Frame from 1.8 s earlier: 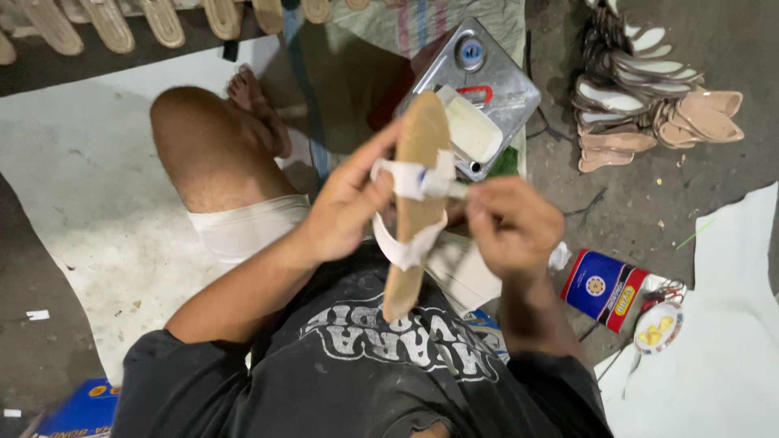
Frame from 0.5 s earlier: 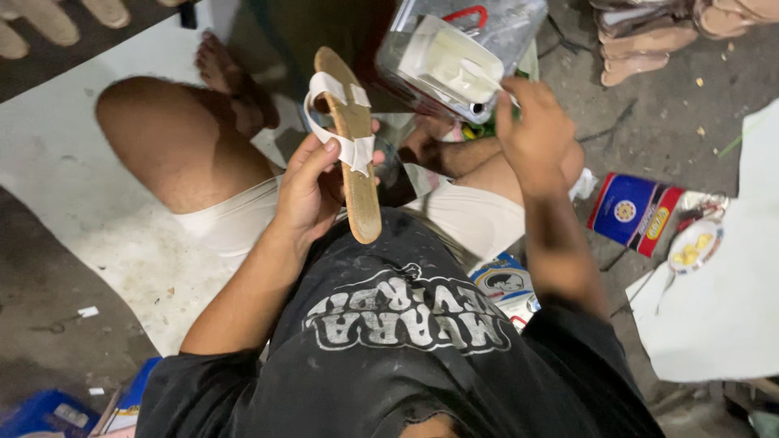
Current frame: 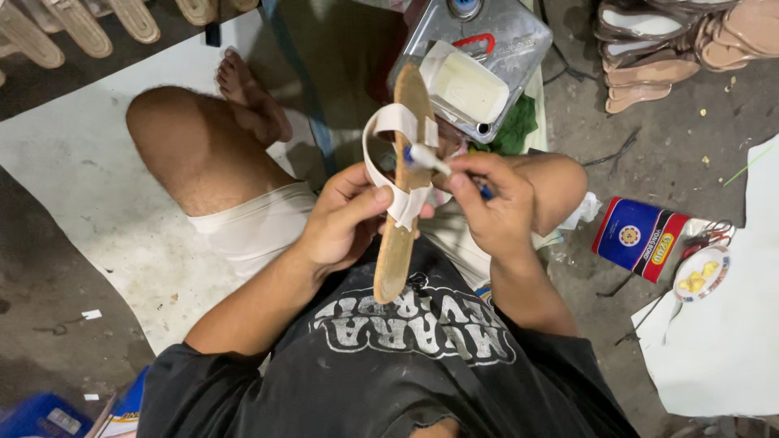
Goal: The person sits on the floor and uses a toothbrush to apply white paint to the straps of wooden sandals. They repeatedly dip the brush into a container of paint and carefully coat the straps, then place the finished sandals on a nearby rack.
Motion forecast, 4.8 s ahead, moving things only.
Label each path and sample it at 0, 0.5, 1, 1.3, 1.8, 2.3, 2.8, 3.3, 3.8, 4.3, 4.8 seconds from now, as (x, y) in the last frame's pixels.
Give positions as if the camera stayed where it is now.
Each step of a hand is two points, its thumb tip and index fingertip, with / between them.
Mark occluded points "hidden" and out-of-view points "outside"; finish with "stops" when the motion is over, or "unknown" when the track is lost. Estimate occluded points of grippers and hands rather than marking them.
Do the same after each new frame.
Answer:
white and blue toothbrush: (448, 170) (454, 182) (448, 189) (456, 184) (460, 180) (455, 204) (450, 208) (508, 245) (529, 134) (503, 123) (441, 217)
tan sandal with white straps: (402, 183) (401, 185) (399, 166) (396, 163) (403, 166) (384, 143) (380, 135) (409, 131) (433, 131) (372, 131) (399, 172)
left hand: (384, 190)/(412, 173) (387, 192)/(412, 178) (384, 174)/(407, 155) (380, 171)/(404, 152) (388, 183)/(407, 165) (383, 170)/(395, 135) (373, 159)/(389, 118) (389, 157)/(396, 135) (411, 164)/(403, 120) (388, 157)/(352, 105) (407, 175)/(395, 190)
right hand: (456, 180)/(457, 166) (456, 184)/(459, 174) (455, 192)/(459, 181) (462, 190)/(468, 181) (467, 186)/(471, 177) (465, 207)/(467, 197) (459, 209)/(463, 199) (464, 202)/(487, 197) (505, 158)/(520, 141) (507, 134)/(510, 124) (453, 223)/(453, 208)

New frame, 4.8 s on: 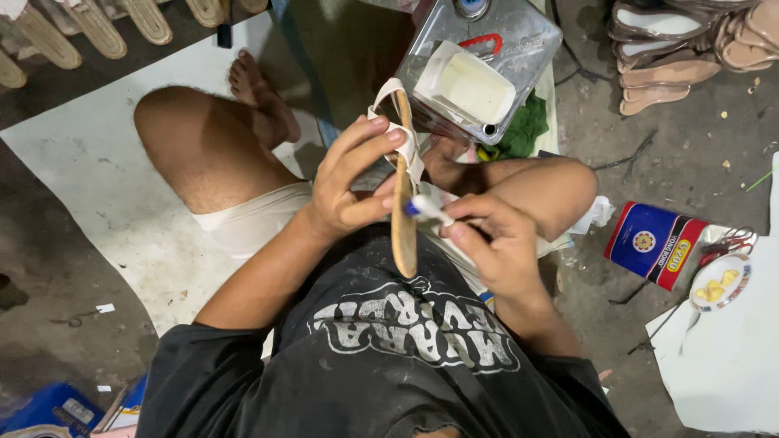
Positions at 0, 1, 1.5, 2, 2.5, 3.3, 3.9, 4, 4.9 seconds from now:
white and blue toothbrush: (446, 219) (448, 236) (484, 159) (478, 171) (465, 202) (500, 153) (457, 182) (447, 198) (518, 126)
tan sandal with white straps: (402, 174) (405, 166) (416, 199) (406, 226) (401, 233) (382, 170) (402, 184) (400, 183) (378, 168)
left hand: (411, 177)/(396, 191) (409, 178)/(396, 164) (395, 239)/(410, 171) (386, 258)/(419, 178) (380, 250)/(419, 169) (367, 175)/(386, 175) (385, 208)/(404, 210) (384, 207)/(403, 209) (353, 146)/(403, 150)
right hand: (458, 225)/(458, 209) (448, 234)/(454, 221) (481, 175)/(498, 158) (478, 177)/(487, 168) (474, 200)/(480, 192) (499, 160)/(506, 147) (464, 192)/(474, 184) (457, 199)/(463, 192) (515, 133)/(515, 122)

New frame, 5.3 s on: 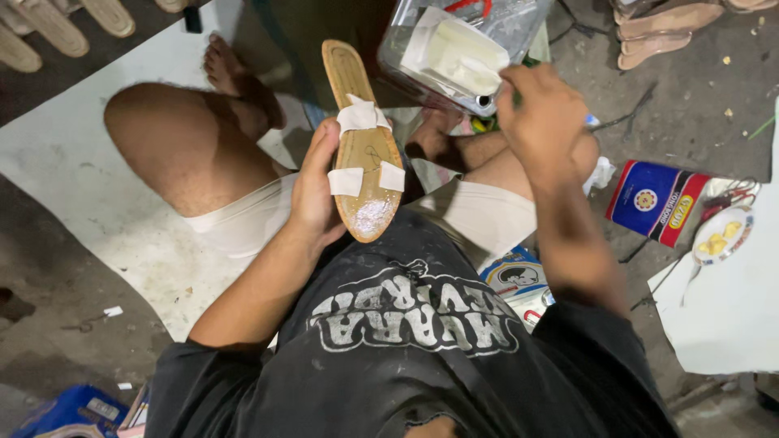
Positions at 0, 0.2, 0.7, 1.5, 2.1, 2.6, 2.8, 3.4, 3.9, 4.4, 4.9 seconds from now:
white and blue toothbrush: (497, 78) (497, 119) (431, 154) (428, 187) (426, 177) (478, 124) (514, 107) (565, 105) (513, 103) (554, 115) (510, 130)
tan sandal with white straps: (362, 144) (368, 144) (382, 139) (382, 134) (381, 143) (379, 109) (404, 127) (450, 130) (413, 188) outside outside
left hand: (331, 125)/(361, 123) (338, 132)/(362, 132) (368, 146)/(383, 151) (365, 142)/(385, 143) (363, 140)/(385, 143) (362, 146)/(381, 152) (401, 170)/(407, 166) (415, 244)/(413, 204) (399, 242)/(405, 135) outside outside
right hand: (505, 89)/(504, 80) (504, 128)/(504, 117) (440, 161)/(442, 152) (433, 186)/(436, 178) (439, 176)/(441, 169) (460, 161)/(440, 120) (474, 170)/(454, 108) (509, 130)/(500, 116) (482, 142)/(489, 136) (519, 100)/(533, 108) (478, 115)/(494, 121)

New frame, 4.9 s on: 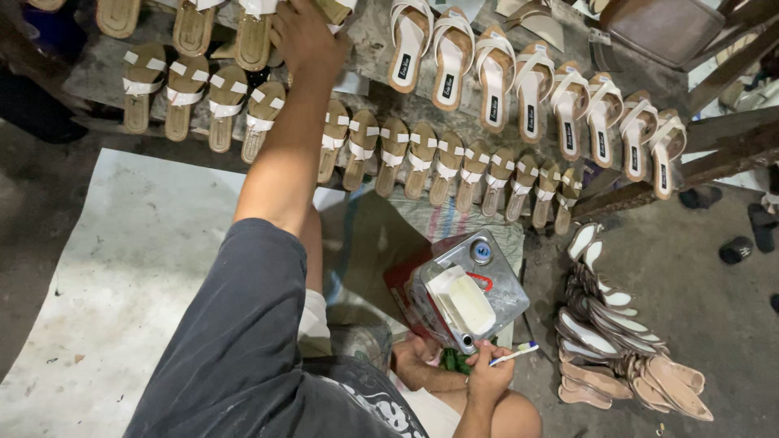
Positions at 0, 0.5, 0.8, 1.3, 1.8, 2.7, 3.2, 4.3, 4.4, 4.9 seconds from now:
white and blue toothbrush: (506, 356) (507, 354) (514, 353) (594, 321) (578, 296) (620, 281) (592, 294) (472, 337) (467, 338) (504, 295)
tan sandal with white straps: (331, 12) (324, 6) (300, 10) (300, 10) (300, 10) (300, 10) (300, 10) (300, 10) (300, 10) hidden
tan sandal with white straps: (409, 44) (409, 44) (409, 44) (409, 44) (409, 44) hidden hidden (405, 32) (397, 29) (455, 254)
left hand: (341, 35)/outside (337, 24)/outside (357, 76)/(315, 44) (385, 357)/(404, 344) (406, 356)/(424, 350) (412, 361)/(428, 356) (403, 378)/(418, 371) (398, 11)/(409, 34) (399, 12)/(408, 30) (413, 319)/(422, 335)
right hand: (488, 335)/(496, 344) (489, 333)/(496, 343) (497, 334)/(504, 343) (580, 309)/(575, 307) (561, 288)/(565, 288) (605, 276)/(599, 279) (595, 283)/(593, 297) (450, 339)/(445, 344) (446, 335)/(442, 340) (445, 320)/(456, 297)

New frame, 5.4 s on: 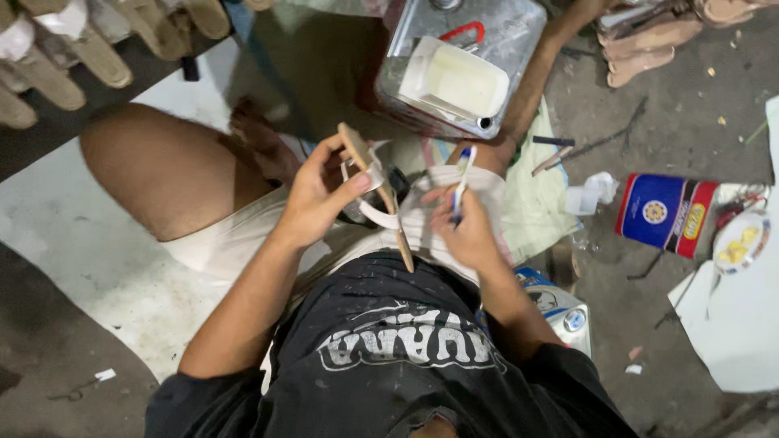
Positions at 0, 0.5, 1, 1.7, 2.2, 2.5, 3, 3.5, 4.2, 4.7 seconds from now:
white and blue toothbrush: (461, 185) (484, 86) (507, 102) (502, 124) (419, 181) (428, 175) (430, 177) (433, 188) (439, 197) (470, 187)
tan sandal with white straps: (376, 195) (368, 166) (358, 146) (352, 142) (356, 140) (355, 136) (381, 146) (396, 190) (406, 225) (415, 229)
left hand: (367, 180)/(356, 136) (385, 205)/(341, 128) (385, 182)/(333, 117) (378, 179)/(329, 131) (396, 197)/(370, 187) (396, 195)/(374, 188) (403, 212)/(371, 191) (406, 241)/(374, 182) (397, 280)/(385, 169) (391, 267)/(388, 166)
right hand: (433, 216)/(447, 199) (496, 85)/(492, 75) (520, 111)/(519, 100) (512, 130)/(512, 119) (430, 193)/(430, 178) (436, 185)/(439, 172) (438, 187)/(442, 175) (441, 193)/(447, 183) (445, 188)/(451, 182) (463, 202)/(465, 196)

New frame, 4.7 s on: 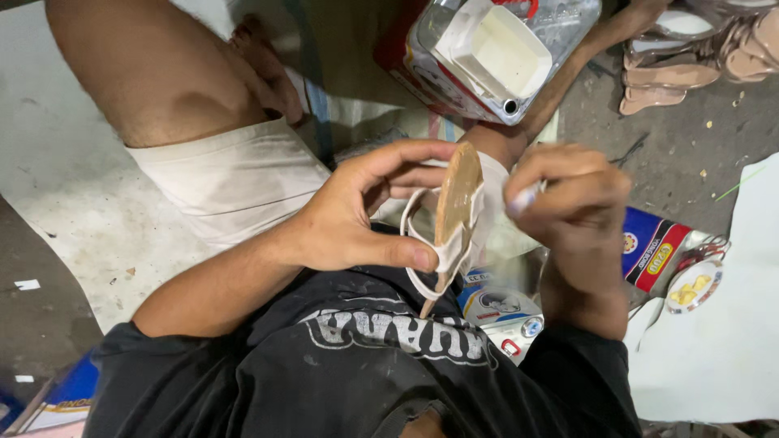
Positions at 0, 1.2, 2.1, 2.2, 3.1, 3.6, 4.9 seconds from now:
white and blue toothbrush: (526, 197) (460, 172) (458, 190) (459, 186) (523, 132) (538, 115) (453, 209)
tan sandal with white straps: (450, 226) (421, 201) (413, 200) (409, 197) (389, 209) (380, 174) (405, 186)
left hand: (422, 260)/(442, 153) (409, 159)/(419, 105) (402, 160)/(408, 98) (399, 158)/(404, 96) (363, 187)/(388, 119) (372, 167)/(352, 86) (402, 201)/(372, 99)
right hand: (513, 211)/(520, 204) (464, 187)/(470, 178) (467, 196)/(472, 187) (469, 195)/(475, 186) (512, 136)/(520, 125) (547, 126)/(554, 116) (459, 208)/(468, 201)

